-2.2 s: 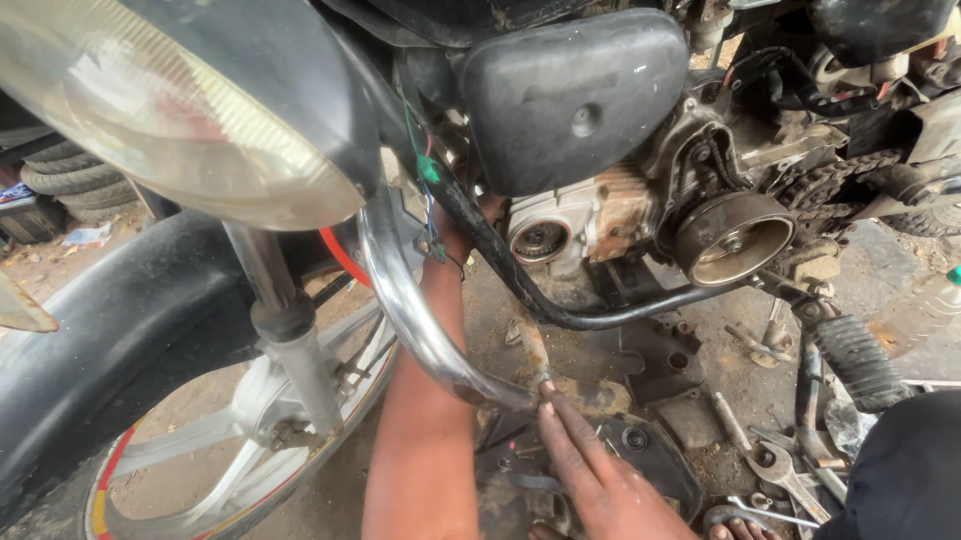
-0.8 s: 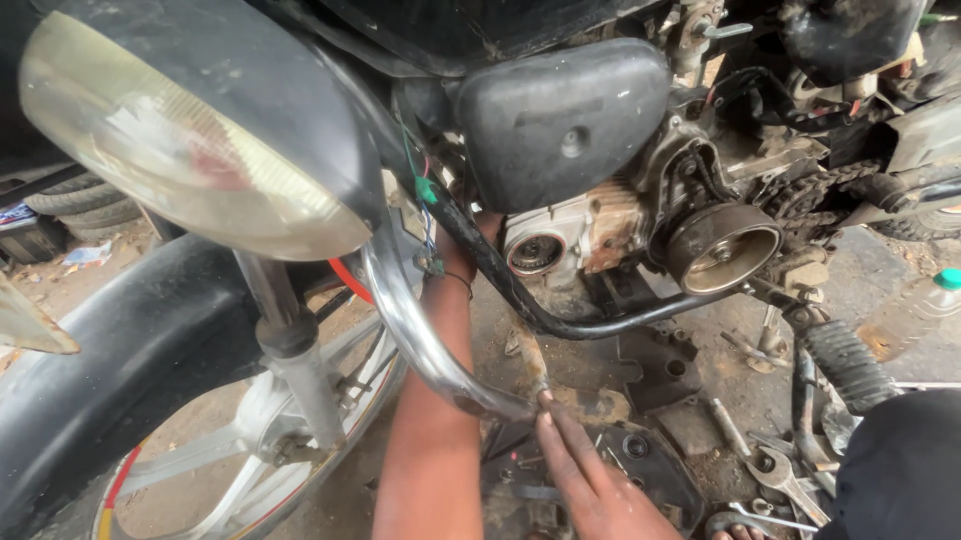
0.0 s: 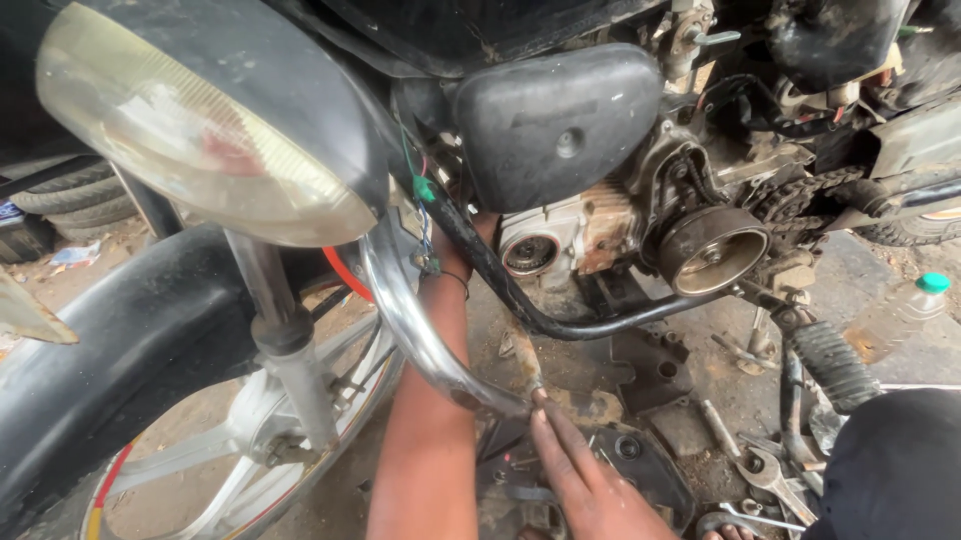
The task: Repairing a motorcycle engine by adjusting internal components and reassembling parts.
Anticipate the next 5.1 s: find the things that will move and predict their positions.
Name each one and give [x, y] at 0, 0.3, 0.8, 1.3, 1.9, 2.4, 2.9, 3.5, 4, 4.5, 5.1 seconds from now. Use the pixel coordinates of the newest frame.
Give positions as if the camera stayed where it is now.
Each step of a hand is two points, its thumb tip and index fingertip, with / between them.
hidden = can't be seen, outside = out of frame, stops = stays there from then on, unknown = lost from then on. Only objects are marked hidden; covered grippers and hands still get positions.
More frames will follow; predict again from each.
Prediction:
right hand: [531, 519]/[542, 413] [567, 492]/[543, 415] [526, 517]/[541, 414] [567, 505]/[542, 416] [564, 504]/[541, 421] [559, 504]/[539, 413] [540, 515]/[536, 424] [567, 504]/[537, 417] [567, 480]/[543, 422] [563, 493]/[538, 423] [556, 501]/[535, 421]

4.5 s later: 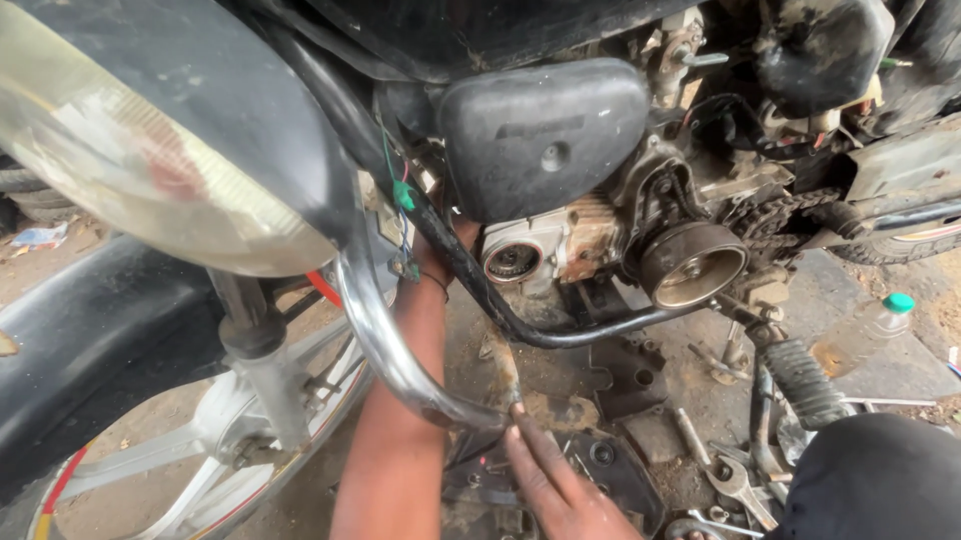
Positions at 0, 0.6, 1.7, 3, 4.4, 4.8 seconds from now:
left hand: [493, 195]/[480, 170] [492, 196]/[475, 168] [455, 200]/[453, 189] [468, 270]/[472, 270] [475, 274]/[477, 274] [476, 276]/[477, 274]
right hand: [538, 499]/[516, 429] [530, 507]/[513, 427] [542, 506]/[516, 429] [547, 501]/[511, 430] [614, 343]/[704, 269] [631, 281]/[743, 223]

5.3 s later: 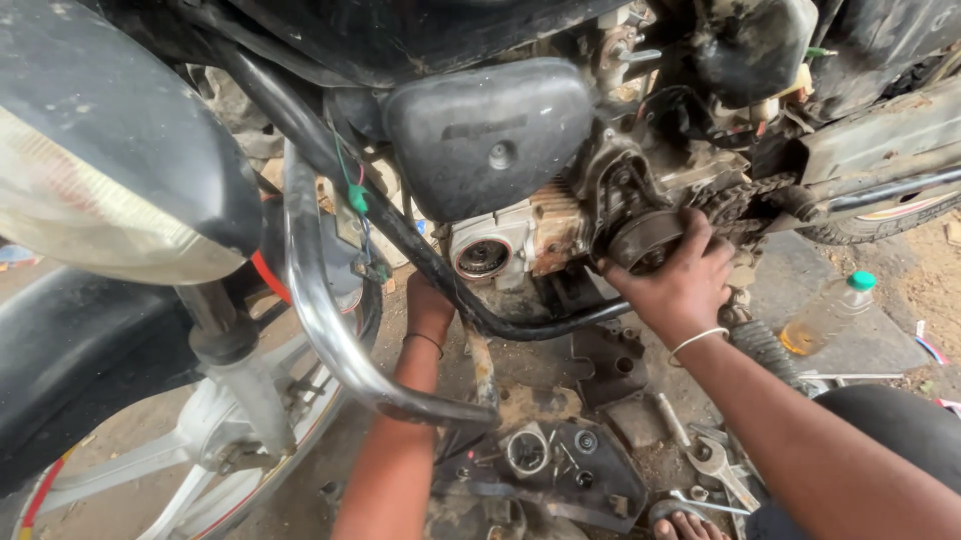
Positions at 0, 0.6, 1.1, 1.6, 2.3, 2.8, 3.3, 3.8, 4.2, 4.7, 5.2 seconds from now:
right hand: [607, 276]/[705, 211] [612, 251]/[716, 218] [609, 254]/[709, 215] [604, 262]/[705, 210] stops

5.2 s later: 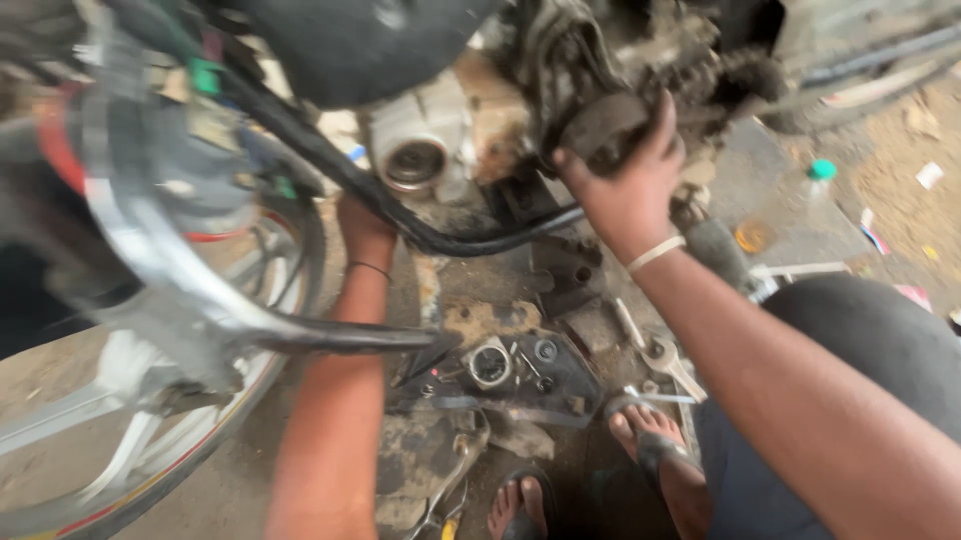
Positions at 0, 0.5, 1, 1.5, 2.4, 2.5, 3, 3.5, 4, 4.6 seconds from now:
round metal flywheel rotor: [607, 132] [617, 170] stops
spark plug: hidden [339, 241] [290, 355] [311, 344] [327, 273] hidden hidden hidden hidden hidden
left hand: [387, 189]/[388, 190] [353, 261]/[346, 250] [290, 358]/[281, 366] [317, 341]/[304, 339] [333, 279]/[331, 252] [344, 259]/[335, 238] [343, 171]/[357, 168] [346, 106]/[349, 108] [383, 125]/[334, 77] [377, 118]/[352, 86]
right hand: [560, 168]/[680, 94] [488, 335]/[478, 318] [532, 364]/[514, 344] [522, 373]/[520, 362] [375, 169]/[374, 116] [347, 149]/[364, 108] [340, 117]/[368, 97] [400, 156]/[393, 132] [479, 445]/[456, 412] [509, 498]/[442, 477]

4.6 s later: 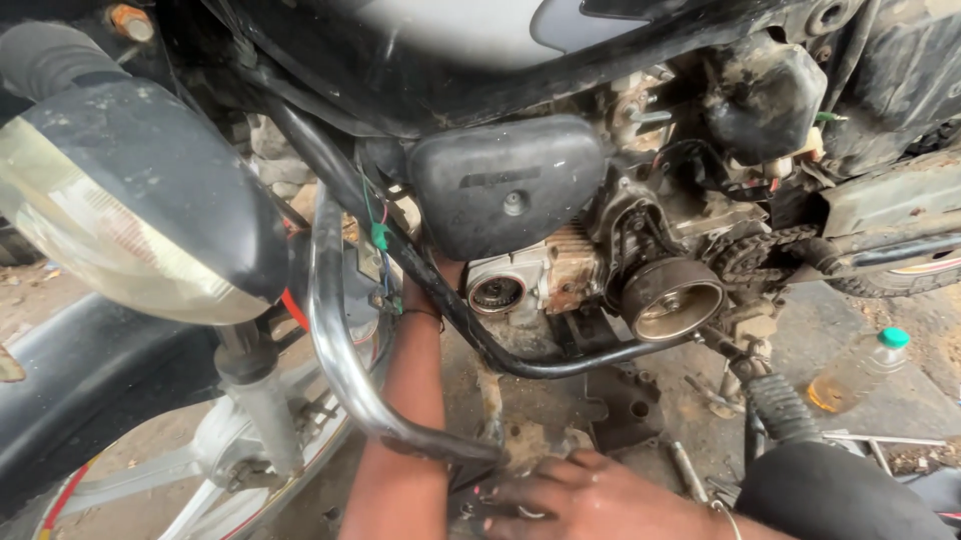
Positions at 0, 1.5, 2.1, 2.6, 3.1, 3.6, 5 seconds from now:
left hand: [474, 235]/[459, 212] [471, 236]/[464, 219] [470, 244]/[466, 223] [479, 243]/[475, 221] [448, 256]/[463, 241] [468, 243]/[446, 207] [469, 250]/[449, 209]
right hand: outside/[499, 524] outside outside/[522, 537] outside [494, 284]/[492, 264] [477, 271]/[490, 261] [478, 271]/[487, 257]

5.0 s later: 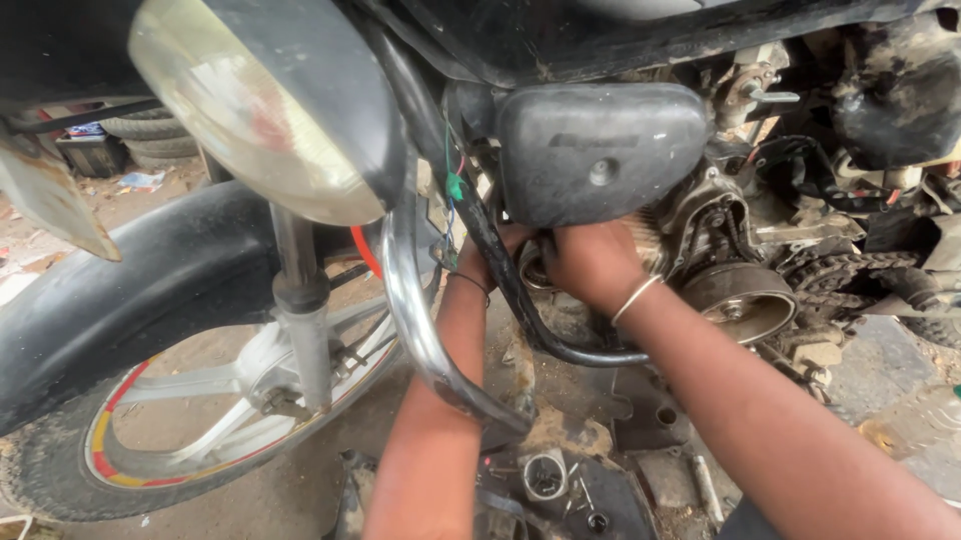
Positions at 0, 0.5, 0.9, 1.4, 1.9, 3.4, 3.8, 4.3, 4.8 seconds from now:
left hand: [538, 225]/[521, 180] [513, 212]/[514, 202] [506, 205]/[507, 205] [498, 216]/[502, 204] [501, 218]/[505, 219] [516, 206]/[515, 199] [531, 225]/[530, 215] [536, 221]/[526, 198] [549, 229]/[529, 191]
right hand: [546, 248]/[556, 235] [541, 242]/[552, 215] [524, 258]/[530, 206] [544, 248]/[538, 197] [555, 230]/[547, 188] [534, 261]/[546, 215] [550, 259]/[555, 220] [546, 263]/[554, 222] [542, 271]/[557, 228]

